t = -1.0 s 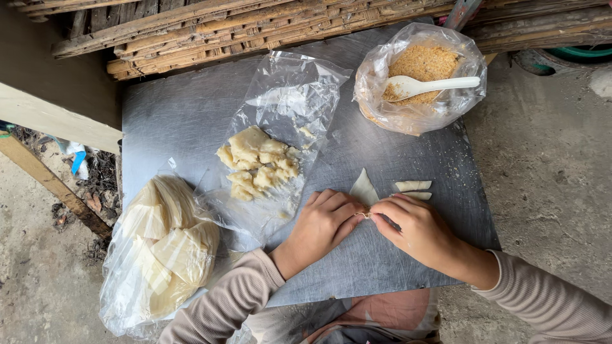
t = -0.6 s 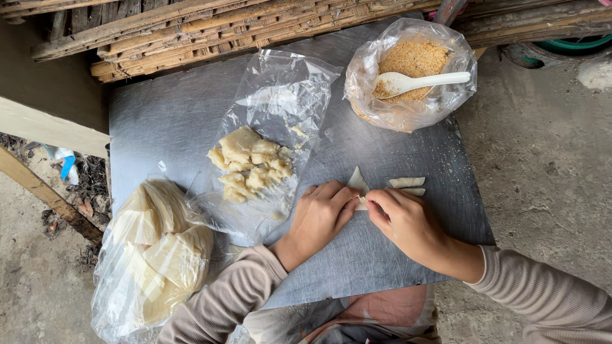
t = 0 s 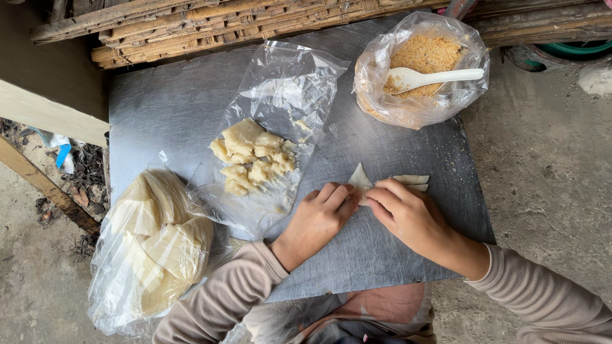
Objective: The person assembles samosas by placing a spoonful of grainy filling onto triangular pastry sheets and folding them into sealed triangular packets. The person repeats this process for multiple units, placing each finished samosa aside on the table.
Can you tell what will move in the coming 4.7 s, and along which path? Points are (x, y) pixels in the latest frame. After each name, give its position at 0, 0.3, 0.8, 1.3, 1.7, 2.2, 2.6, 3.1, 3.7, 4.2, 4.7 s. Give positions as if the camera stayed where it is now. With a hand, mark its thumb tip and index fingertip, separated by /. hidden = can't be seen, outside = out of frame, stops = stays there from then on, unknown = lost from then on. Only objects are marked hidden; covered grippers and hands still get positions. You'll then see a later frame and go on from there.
triangular pastry sheet wrapper: (361, 184) (360, 182) (360, 180) (359, 177) (358, 174) stops
left hand: (353, 210)/(355, 197) (346, 208)/(357, 192) (347, 201)/(352, 192) (346, 202)/(351, 191) (348, 203)/(350, 188) (345, 196)/(351, 180) (342, 195)/(350, 180) (344, 192)/(354, 173) (343, 191)/(352, 173) (348, 188)/(348, 177) (350, 184)/(348, 166)
right hand: (369, 205)/(370, 196) (365, 205)/(368, 196) (367, 195)/(371, 189) (370, 194)/(371, 191) (372, 193)/(364, 186) (366, 191)/(366, 187) (362, 189)/(367, 180) (359, 188)/(363, 176) (361, 185)/(362, 173) (361, 182)/(360, 171) (363, 180)/(359, 165)

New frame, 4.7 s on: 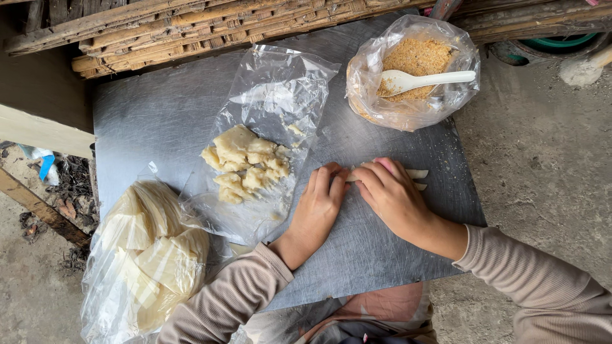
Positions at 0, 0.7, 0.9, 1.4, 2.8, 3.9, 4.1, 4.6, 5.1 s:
triangular pastry sheet wrapper: (350, 176) (350, 171) (352, 171) (349, 167) (350, 191) (351, 196) (351, 196) (349, 197) (336, 182)
left hand: (346, 187)/(344, 170) (345, 188)/(345, 166) (346, 188)/(344, 166) (344, 188)/(345, 160) (341, 208)/(348, 191) (347, 217)/(349, 196) (348, 218)/(348, 196) (346, 215)/(347, 195) (329, 199)/(332, 180)
right hand: (359, 183)/(355, 168) (364, 177)/(355, 162) (358, 178)/(355, 163) (365, 174)/(349, 149) (360, 200)/(354, 194) (360, 199)/(350, 195) (359, 200)/(349, 197) (360, 201)/(355, 191) (402, 194)/(406, 162)

